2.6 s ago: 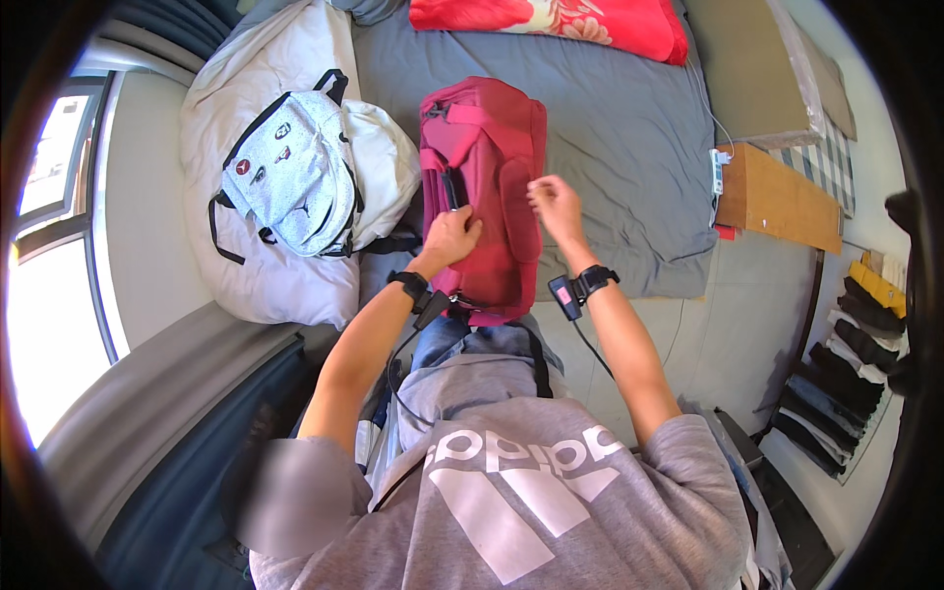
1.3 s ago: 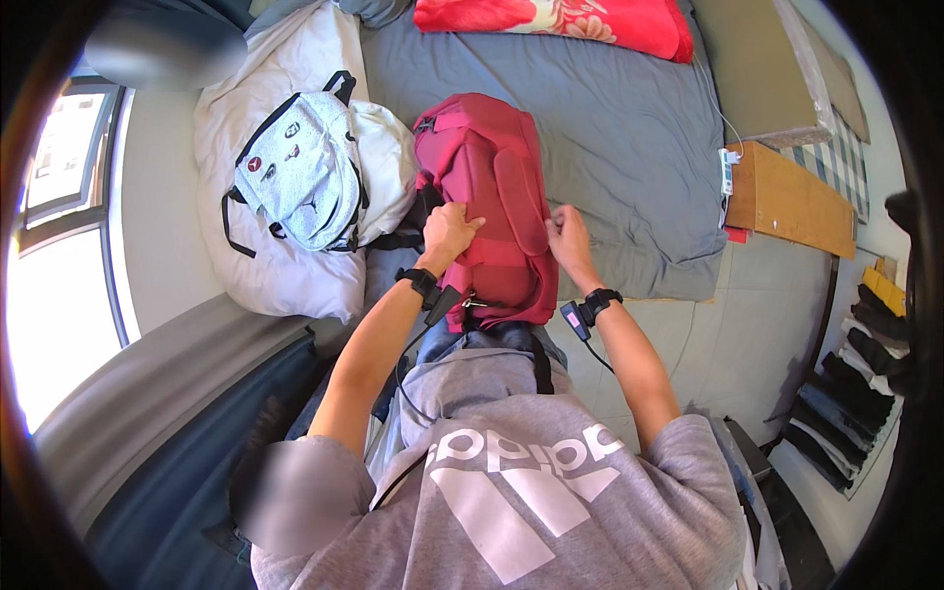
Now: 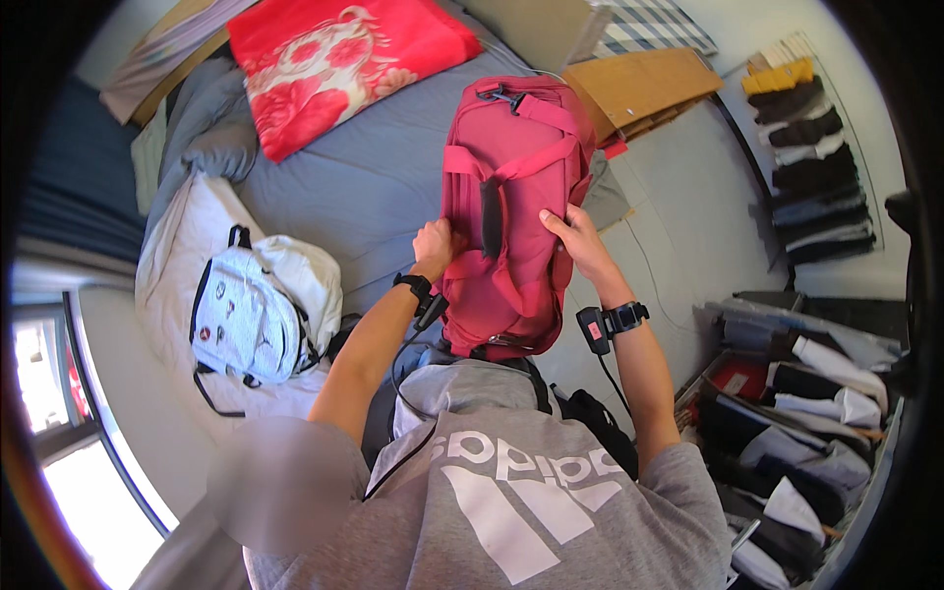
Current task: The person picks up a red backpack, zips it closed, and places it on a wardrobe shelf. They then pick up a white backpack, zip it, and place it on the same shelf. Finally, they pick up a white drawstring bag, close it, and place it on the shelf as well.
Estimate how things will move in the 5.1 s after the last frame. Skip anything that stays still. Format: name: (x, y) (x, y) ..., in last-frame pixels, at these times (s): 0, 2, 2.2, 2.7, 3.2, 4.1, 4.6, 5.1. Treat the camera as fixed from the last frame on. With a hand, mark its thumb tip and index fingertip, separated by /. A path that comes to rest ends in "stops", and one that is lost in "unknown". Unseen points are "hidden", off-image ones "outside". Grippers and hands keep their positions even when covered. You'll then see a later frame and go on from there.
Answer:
red duffel backpack: (510, 215) (839, 368) (873, 390) (893, 422) (889, 446) hidden hidden hidden
left hand: (457, 235)/(446, 236) (885, 324)/(882, 334) unknown
right hand: (542, 212)/(535, 210) (857, 411)/(856, 409) unknown

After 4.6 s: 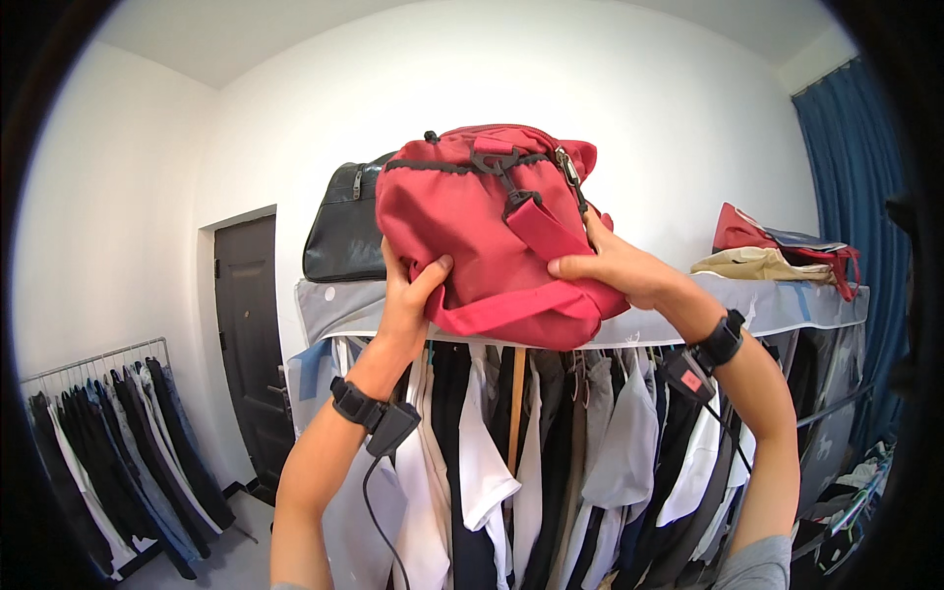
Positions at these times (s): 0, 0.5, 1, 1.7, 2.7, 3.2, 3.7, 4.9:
red duffel backpack: (494, 233) (497, 201) (494, 210) (487, 216) (485, 212) (495, 222) (495, 222) hidden
left hand: (447, 261)/(412, 222) (459, 233)/(429, 192) (463, 241)/(420, 206) (461, 243)/(408, 204) (476, 253)/(445, 216) (548, 302)/(527, 249) (865, 394)/(861, 351) unknown
right hand: (553, 266)/(558, 198) (545, 209)/(548, 142) (541, 221)/(556, 174) (527, 249)/(539, 233) (508, 250)/(547, 187) (605, 308)/(629, 237) unknown

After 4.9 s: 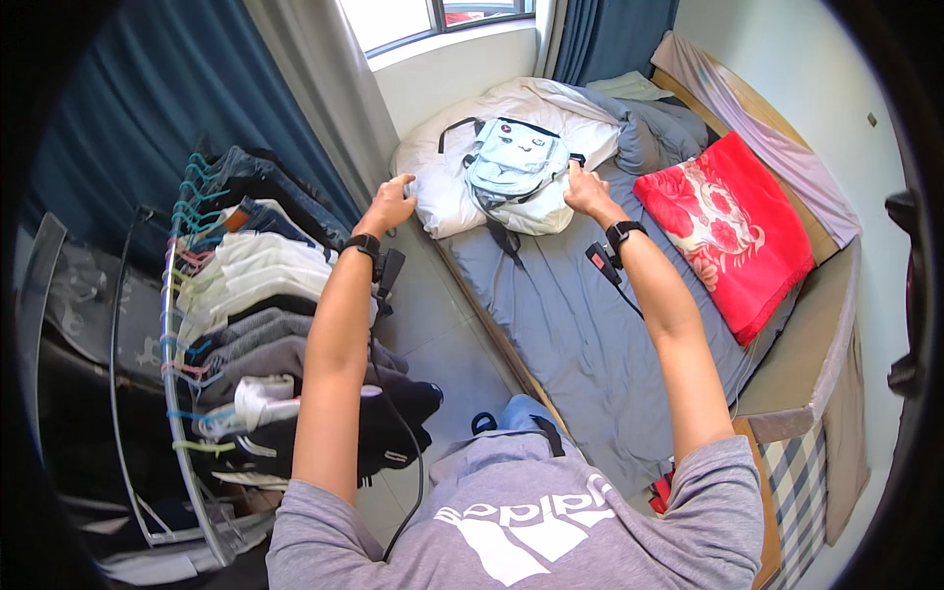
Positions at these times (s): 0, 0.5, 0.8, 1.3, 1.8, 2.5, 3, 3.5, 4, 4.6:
white speckled backpack with patches: (515, 159) (515, 159) (515, 159) (515, 159) (511, 159) (517, 164) (516, 169) (516, 179) stops
left hand: (413, 195)/(411, 175) (442, 176)/(443, 167) (451, 178)/(453, 172) (454, 185)/(457, 183) (461, 196)/(464, 196) (484, 184)/(479, 181) (480, 174)/(479, 171) (480, 178)/(482, 176) (477, 177)/(476, 181) (474, 169)/(473, 166)
right hand: (569, 188)/(573, 167) (563, 195)/(567, 188) (560, 207)/(559, 204) (523, 216)/(528, 204) (511, 193)/(512, 194) (527, 167)/(529, 167) (528, 191)/(529, 191) (529, 223)/(529, 223) (535, 199)/(540, 196) (558, 194)/(556, 187)

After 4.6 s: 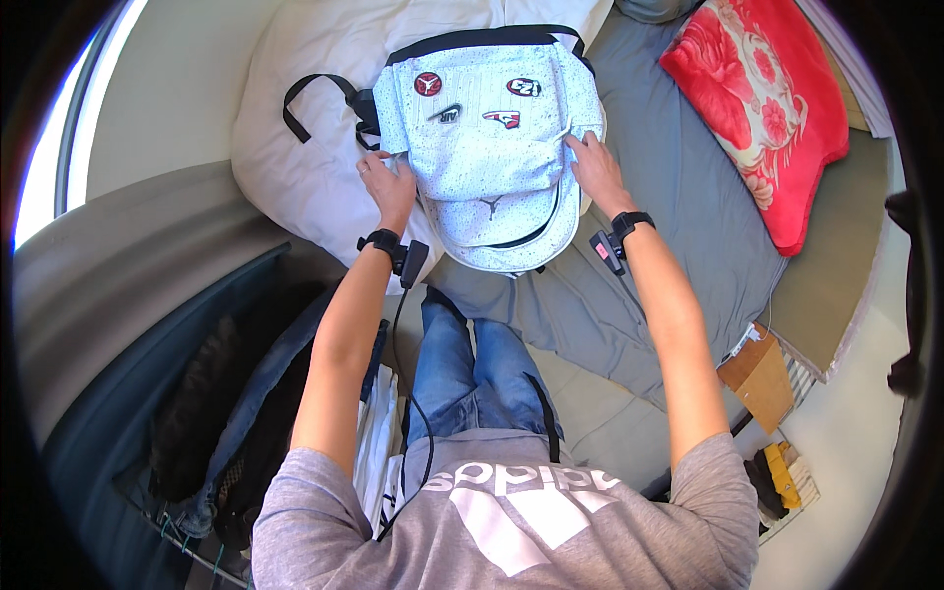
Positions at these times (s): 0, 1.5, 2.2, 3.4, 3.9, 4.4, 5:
left hand: (399, 163)/(391, 157) (522, 161)/(567, 144) (531, 261)/(525, 267) (499, 279)/(501, 267) (505, 273)/(504, 266) (496, 280)/(490, 282) (466, 267)/(464, 258)
right hand: (581, 161)/(569, 141) (541, 291)/(544, 286) (534, 285)/(535, 275) (533, 247)/(531, 248) (526, 266)/(529, 239) (525, 266)/(533, 236) (527, 252)/(544, 226)

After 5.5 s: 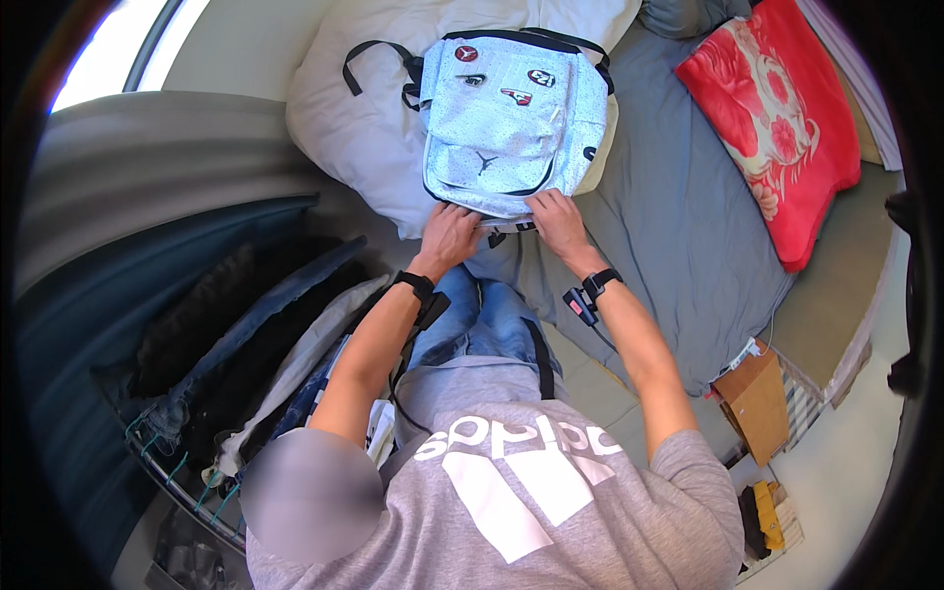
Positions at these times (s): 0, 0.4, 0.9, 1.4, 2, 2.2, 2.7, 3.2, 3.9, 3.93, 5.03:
white speckled backpack with patches: (512, 124) (511, 123) (511, 124) (506, 134) (507, 130) (506, 132) (502, 143) (484, 166) (493, 151) (494, 153) (523, 164)
left hand: (479, 224)/(477, 223) (516, 216)/(513, 215) (489, 216)/(490, 211) (440, 207)/(438, 206) (460, 215)/(463, 211) (451, 212)/(456, 208) (437, 195)/(441, 191) (448, 209)/(457, 192) (476, 218)/(474, 212) (476, 218)/(474, 213) (428, 152)/(426, 142)
right hand: (536, 217)/(529, 201) (535, 209)/(534, 197) (540, 210)/(538, 203) (566, 205)/(562, 199) (488, 214)/(486, 208) (493, 221)/(489, 215) (506, 228)/(502, 221) (531, 251)/(512, 243) (488, 244)/(495, 216) (488, 241)/(497, 216) (527, 260)/(518, 255)

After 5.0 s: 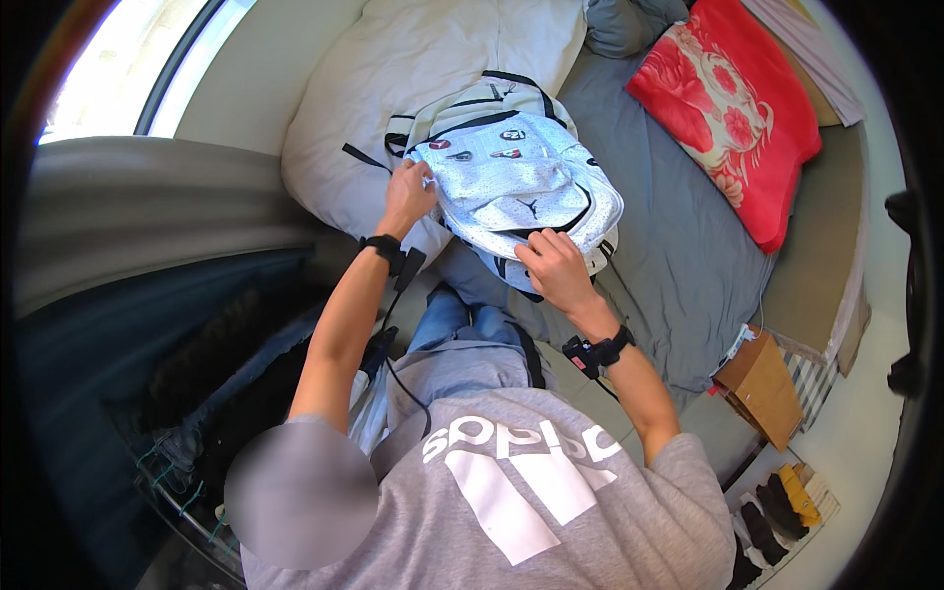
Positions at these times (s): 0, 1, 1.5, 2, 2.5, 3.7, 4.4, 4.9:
white speckled backpack with patches: (516, 184) (487, 189) (489, 197) (488, 197) (493, 204) (490, 198) (484, 198) (483, 194)
left hand: (435, 185)/(433, 177) (463, 222)/(464, 214) (449, 233)/(444, 219) (463, 257)/(459, 258) (459, 268)/(459, 267) (465, 222)/(472, 216) (432, 212)/(441, 207) (492, 253)/(490, 244)
right hand: (529, 258)/(522, 254) (518, 218)/(523, 210) (526, 219)/(519, 214) (509, 260)/(498, 251) (466, 258)/(464, 268) (501, 262)/(503, 267) (546, 251)/(551, 252) (521, 245)/(525, 247)

